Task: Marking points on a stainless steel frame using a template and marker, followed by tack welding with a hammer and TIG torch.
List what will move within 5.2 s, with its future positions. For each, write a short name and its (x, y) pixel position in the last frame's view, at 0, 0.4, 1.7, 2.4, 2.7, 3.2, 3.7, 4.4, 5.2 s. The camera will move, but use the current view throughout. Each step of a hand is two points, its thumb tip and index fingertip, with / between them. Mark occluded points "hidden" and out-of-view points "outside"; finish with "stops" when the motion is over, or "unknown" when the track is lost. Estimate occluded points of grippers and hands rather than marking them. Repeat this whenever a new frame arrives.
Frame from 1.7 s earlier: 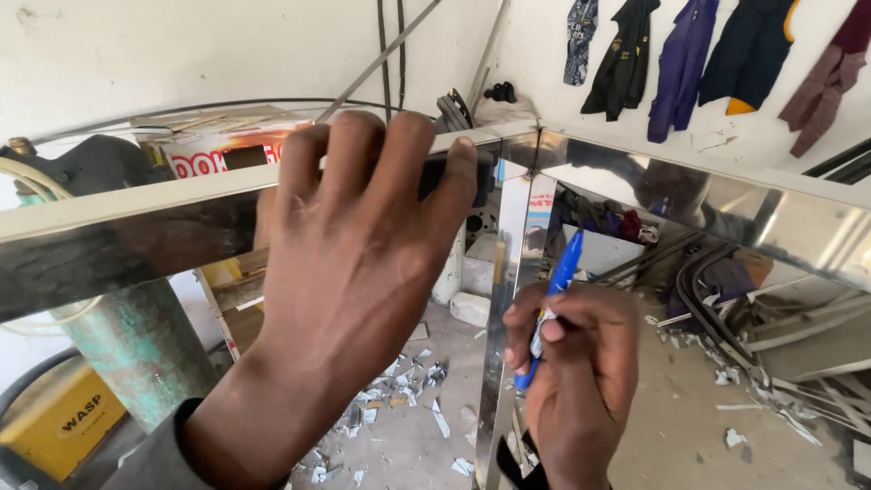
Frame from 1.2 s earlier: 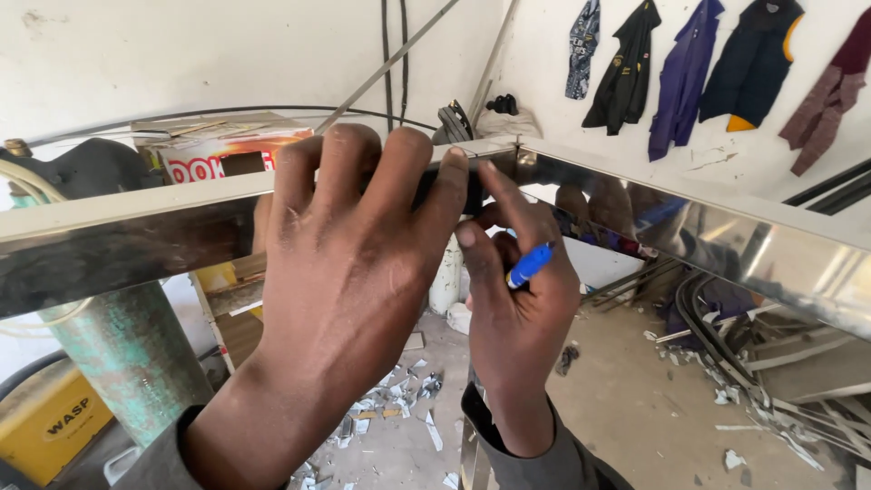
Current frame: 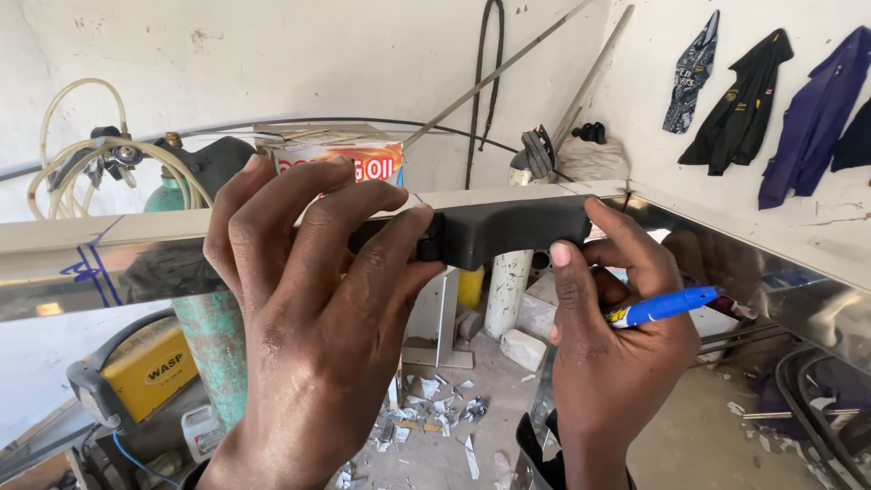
black curved plastic template: (504, 229) (508, 226) (547, 223) (515, 230) (507, 233) (502, 238) stops
blue marker pen: (640, 313) (633, 312) (632, 321) (631, 322) stops
left hand: (440, 254)/(420, 217) (480, 257)/(441, 199) (519, 242)/(539, 210) (494, 268)/(454, 209) (458, 325)/(498, 264) (517, 282)/(460, 258) (515, 258)/(456, 244) (514, 259)/(457, 256) (517, 293)/(458, 295)
right hand: (564, 244)/(596, 211) (561, 245)/(594, 209) (568, 264)/(601, 217) stops

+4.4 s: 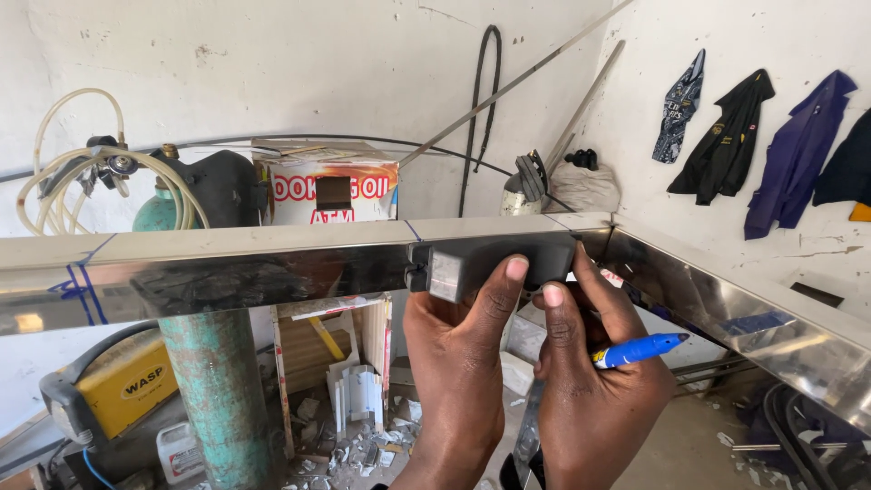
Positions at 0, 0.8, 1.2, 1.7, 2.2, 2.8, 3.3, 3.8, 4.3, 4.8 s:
blue marker pen: (616, 355) (616, 357) (617, 356) (616, 356) (614, 354) (609, 353) (611, 357) (614, 358) (625, 382) (607, 364)
left hand: (507, 286)/(452, 281) (510, 319)/(452, 319) (557, 379)/(560, 318) (535, 366)/(541, 302) (528, 361)/(534, 299) (513, 358)/(521, 294) (518, 361)/(532, 298) (551, 340)/(569, 276) (552, 351)/(568, 290) (532, 360)/(553, 296)
right hand: (557, 289)/(581, 253) (556, 292)/(580, 256) (561, 299)/(578, 257) (565, 287)/(579, 257) (557, 289)/(576, 254) (555, 288)/(571, 253) (555, 293)/(571, 257) (554, 296)/(569, 263) (569, 312)/(566, 305) (553, 294)/(569, 277)

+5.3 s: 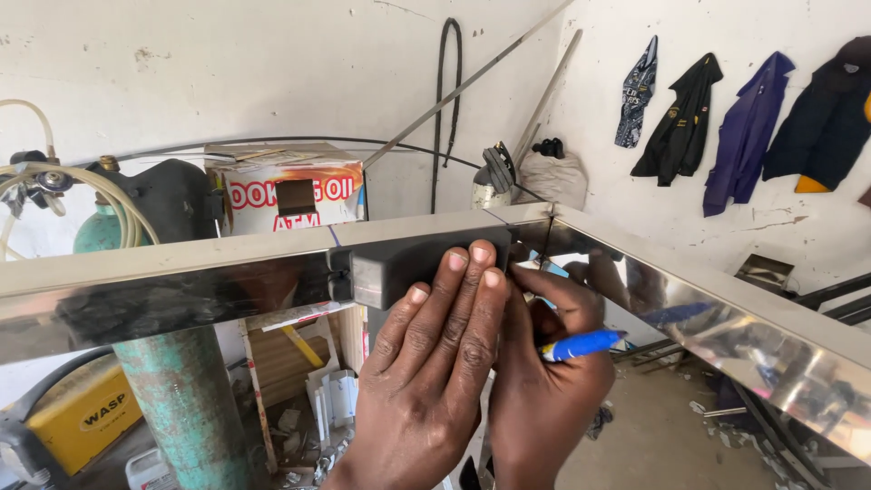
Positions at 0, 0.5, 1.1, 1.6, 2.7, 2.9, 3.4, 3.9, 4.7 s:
blue marker pen: (568, 348) (539, 416) (660, 401) (634, 365) (630, 362) (632, 362) (638, 361) (651, 401) (458, 393)
left hand: (467, 347)/(482, 280) (467, 347)/(492, 278) (473, 350)/(489, 281) (483, 344)/(497, 281) (481, 335)/(497, 280) (484, 338)/(497, 280) (482, 338)/(499, 279) (483, 354)/(500, 287) (472, 371)/(495, 288)
right hand: (507, 282)/(519, 281) (519, 468)/(534, 361) (640, 388)/(607, 342) (631, 357)/(594, 311) (621, 351)/(584, 310) (622, 349)/(585, 308) (618, 351)/(589, 311) (652, 410)/(608, 353) (431, 391)/(432, 351)

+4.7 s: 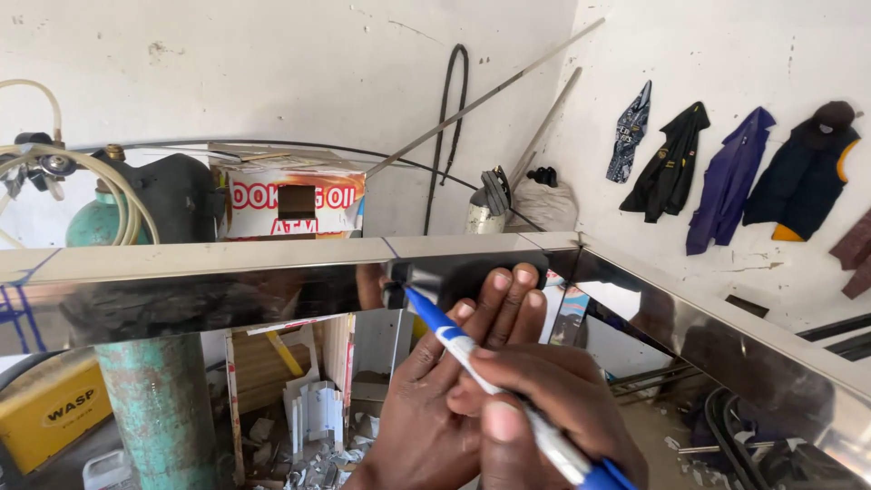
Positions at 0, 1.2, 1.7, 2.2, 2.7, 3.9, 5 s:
black curved plastic template: (470, 276) (437, 289) (458, 282) (451, 283) (434, 287) (442, 289) outside
blue marker pen: (510, 397) (527, 307) (468, 412) (436, 401) (446, 398) (621, 441) outside
left hand: (508, 380)/(533, 304) (496, 377)/(523, 328) (514, 382)/(527, 301) (506, 395)/(508, 308) (466, 385)/(497, 312) (462, 388)/(505, 316) outside
right hand: (489, 393)/(480, 358) (439, 335)/(459, 265) (459, 403)/(428, 368) (427, 397)/(402, 361) (441, 410)/(422, 369) (639, 412)/(604, 343) outside

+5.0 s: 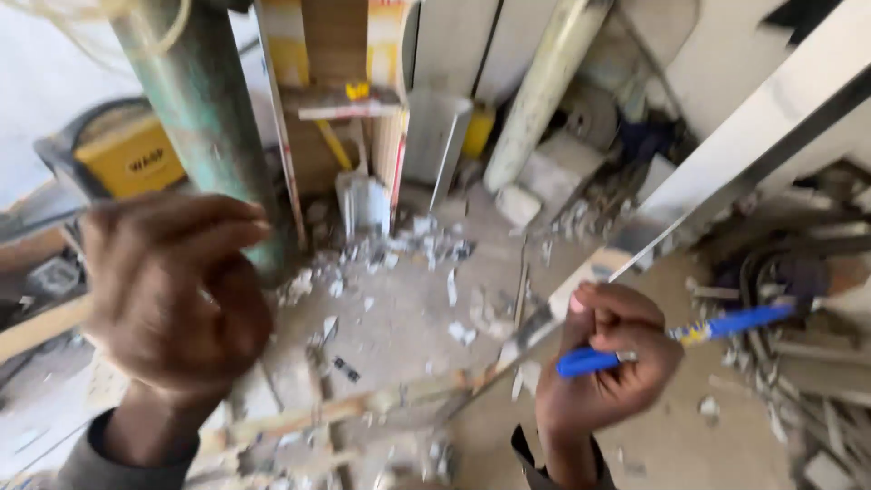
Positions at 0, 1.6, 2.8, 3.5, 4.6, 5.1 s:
black curved plastic template: (346, 369) (346, 369) (380, 393) (333, 277) hidden (172, 245)
blue marker pen: (676, 340) (367, 327) (376, 406) (346, 284) hidden (325, 283)
left hand: (218, 226)/(261, 238) (304, 290)/(305, 293) (315, 332)/(316, 327) (319, 274)/(323, 278) (211, 235)/(241, 240) unknown
right hand: (583, 298)/(609, 339) (368, 331)/(365, 336) (370, 400)/(368, 397) (341, 278)/(341, 276) unknown

